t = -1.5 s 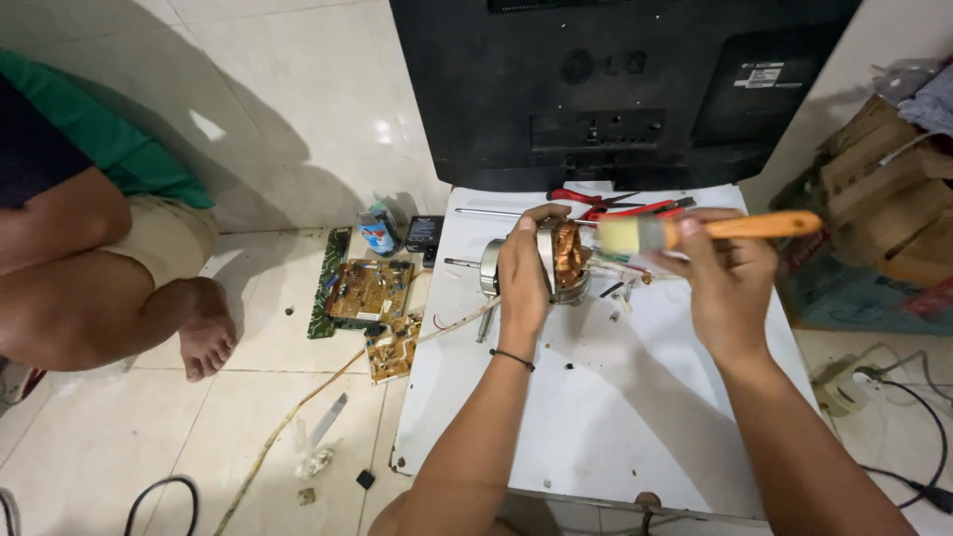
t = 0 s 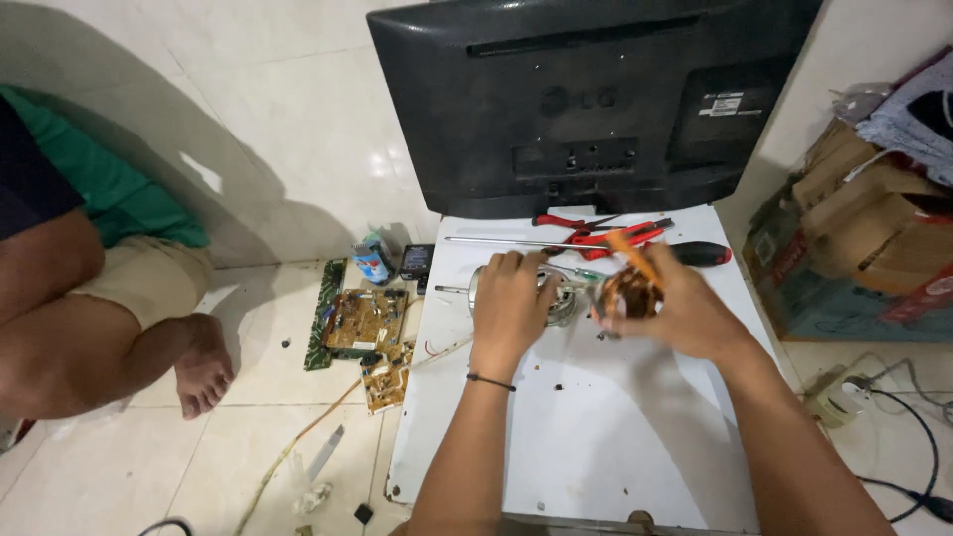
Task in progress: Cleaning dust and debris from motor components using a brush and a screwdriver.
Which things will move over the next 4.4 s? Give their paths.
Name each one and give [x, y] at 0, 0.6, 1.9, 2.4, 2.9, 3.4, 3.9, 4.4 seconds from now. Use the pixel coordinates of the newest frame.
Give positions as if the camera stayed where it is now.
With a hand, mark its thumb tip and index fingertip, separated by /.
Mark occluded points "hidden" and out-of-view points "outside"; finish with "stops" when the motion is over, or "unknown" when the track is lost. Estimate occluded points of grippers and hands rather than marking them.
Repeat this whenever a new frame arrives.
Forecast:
orange-handled paintbrush: [631, 261] [616, 282] [646, 251] [642, 249] [654, 248] [685, 249] [605, 296] [627, 284]
copper-wound motor stator: [630, 296] [591, 343] stops
round silver motor end cover: [554, 298] [554, 294] [552, 289] [556, 290] [552, 301] [538, 265] stops
silver motor housing with rotor shaft: [479, 293] [473, 292] [491, 265] stops
left hand: [555, 276]/[549, 262] [545, 280]/[552, 264] [562, 317]/[536, 287] [554, 308]/[533, 288] [564, 323]/[537, 286] [504, 252]/[531, 257] [510, 224]/[520, 235] [517, 243]/[525, 233]
right hand: [603, 331]/[631, 274] [596, 330]/[607, 293] [644, 262]/[648, 254] [638, 260]/[643, 256] [643, 253]/[644, 251] [669, 242]/[653, 248] [588, 293]/[581, 274] [600, 279]/[594, 266]

